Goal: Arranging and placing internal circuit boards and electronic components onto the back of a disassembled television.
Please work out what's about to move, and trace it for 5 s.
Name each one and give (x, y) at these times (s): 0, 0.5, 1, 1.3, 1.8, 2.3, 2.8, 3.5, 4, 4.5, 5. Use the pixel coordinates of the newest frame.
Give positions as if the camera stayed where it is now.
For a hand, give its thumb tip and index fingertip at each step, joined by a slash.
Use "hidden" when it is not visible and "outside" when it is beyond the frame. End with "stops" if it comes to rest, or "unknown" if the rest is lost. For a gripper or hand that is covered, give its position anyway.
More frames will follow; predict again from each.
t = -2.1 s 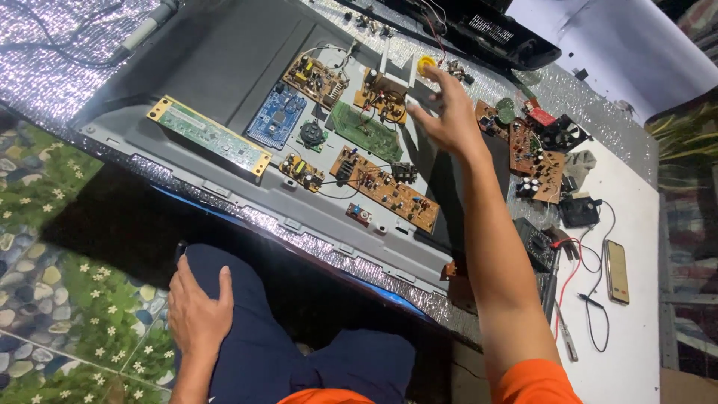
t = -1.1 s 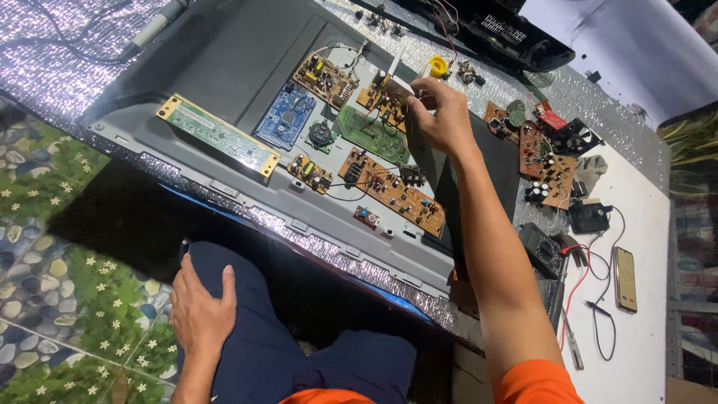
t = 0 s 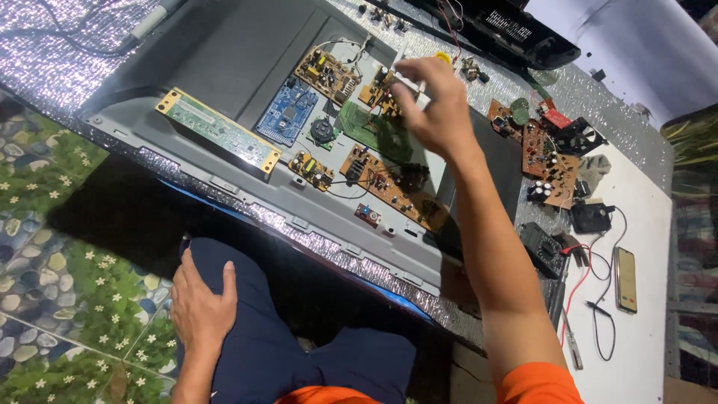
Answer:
green circuit board with cut corners: (375, 134) (352, 122) (352, 121) (378, 133) stops
right hand: (398, 85)/(398, 70) (366, 132)/(357, 116) (360, 132)/(357, 115) (389, 114)/(384, 97) (413, 122)/(412, 109) (433, 145)/(425, 136) (427, 151)/(419, 134) (415, 148)/(416, 132) (404, 149)/(413, 137) (409, 149)/(419, 136) (420, 188)/(419, 169)

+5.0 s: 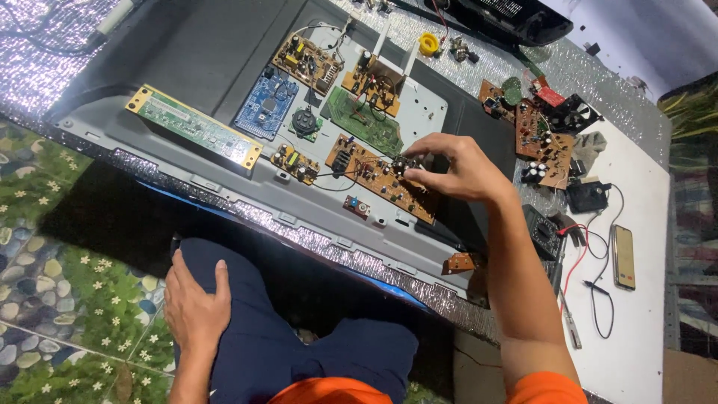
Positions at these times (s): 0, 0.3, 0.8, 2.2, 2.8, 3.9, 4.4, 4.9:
right hand: (409, 177)/(407, 157) (420, 170)/(418, 161) (422, 168)/(423, 160) (423, 178)/(426, 173) (417, 186)/(424, 173) (420, 176)/(428, 165) (420, 170)/(427, 157) (421, 164)/(426, 150)

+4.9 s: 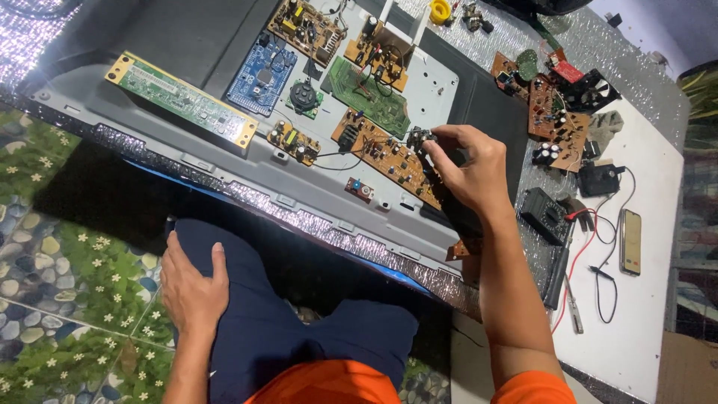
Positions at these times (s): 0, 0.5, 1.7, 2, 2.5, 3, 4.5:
right hand: (429, 145)/(435, 130) (433, 145)/(436, 129) (430, 148)/(436, 133) (434, 148)/(438, 135) (431, 151)/(430, 132) (424, 152)/(429, 134) (416, 196)/(428, 162)

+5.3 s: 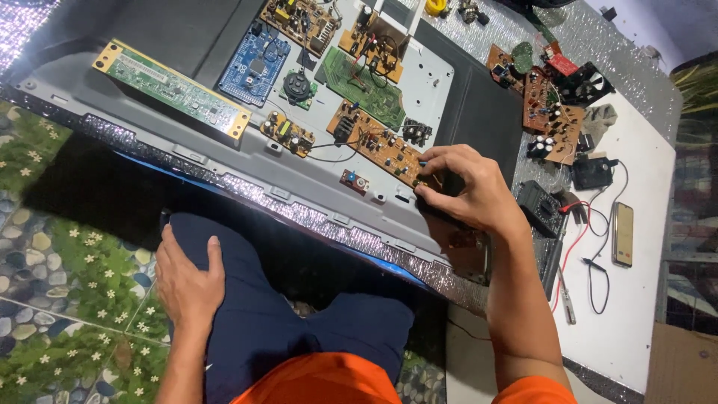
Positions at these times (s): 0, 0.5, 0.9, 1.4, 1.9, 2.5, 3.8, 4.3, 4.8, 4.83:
right hand: (421, 189)/(422, 171) (426, 183)/(427, 169) (426, 186)/(436, 173) (434, 175)/(438, 168) (435, 180)/(441, 174) (437, 181)/(437, 174) (534, 169)/(544, 155) (431, 201)/(443, 165) (444, 148)/(448, 119) (440, 149)/(443, 119)

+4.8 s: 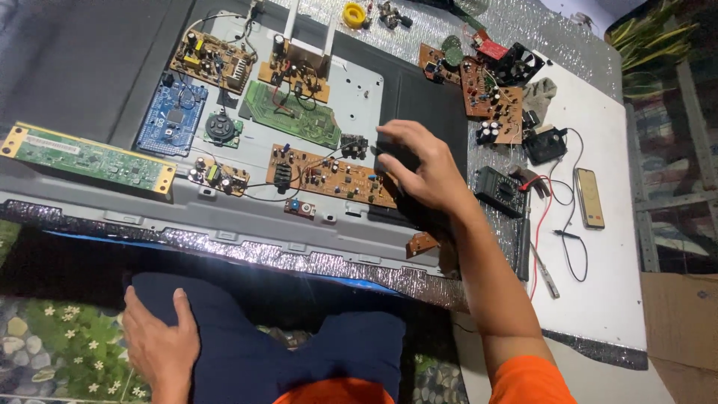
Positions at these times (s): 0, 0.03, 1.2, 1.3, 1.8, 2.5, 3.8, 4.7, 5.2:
small black switch component: (431, 70) (431, 70) (431, 70) (431, 70) (431, 70) (431, 70) (438, 86) (554, 67) (607, 55)
left hand: (178, 296)/(128, 294) (178, 296)/(128, 293) (179, 297)/(127, 292) (179, 296)/(128, 292) (179, 292)/(129, 291) (176, 293)/(129, 286) (175, 288)/(126, 284) (174, 277)/(127, 275) (176, 277)/(126, 277)
right hand: (382, 159)/(380, 131) (379, 160)/(376, 132) (370, 162)/(371, 137) (378, 155)/(379, 130) (483, 126)/(493, 117) (465, 83)/(475, 66) (452, 98)/(447, 91) (561, 72)/(561, 65) (605, 65)/(612, 55)

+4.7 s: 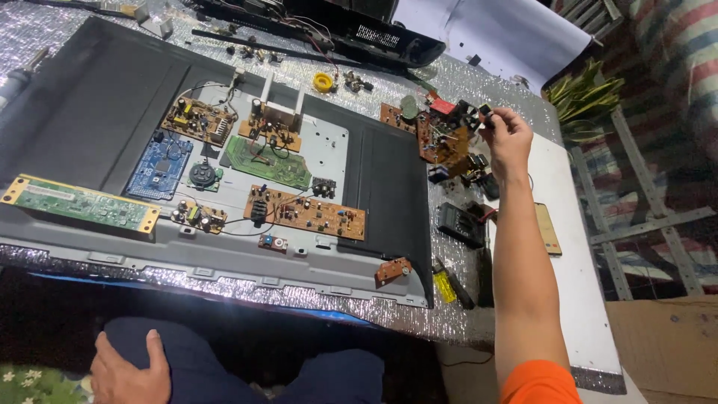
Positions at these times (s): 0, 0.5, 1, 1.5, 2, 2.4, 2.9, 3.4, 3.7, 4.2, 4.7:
small black switch component: (486, 113) (522, 102) (488, 138) hidden hidden hidden hidden hidden hidden hidden hidden
orange circuit board with four large capacitors: (451, 151) (455, 156) (445, 162) (439, 158) (452, 138) (402, 127) (360, 137) (344, 158) (346, 157) (363, 147) (369, 146)
right hand: (495, 116)/(494, 111) (526, 109)/(530, 100) (497, 139)/(497, 133) (456, 146)/(462, 171) (463, 134)/(459, 150) (419, 125)/(424, 133) (378, 148)/(374, 151) (361, 168)/(360, 173) (362, 168)/(359, 172) (377, 160)/(374, 158) (382, 156)/(379, 162)

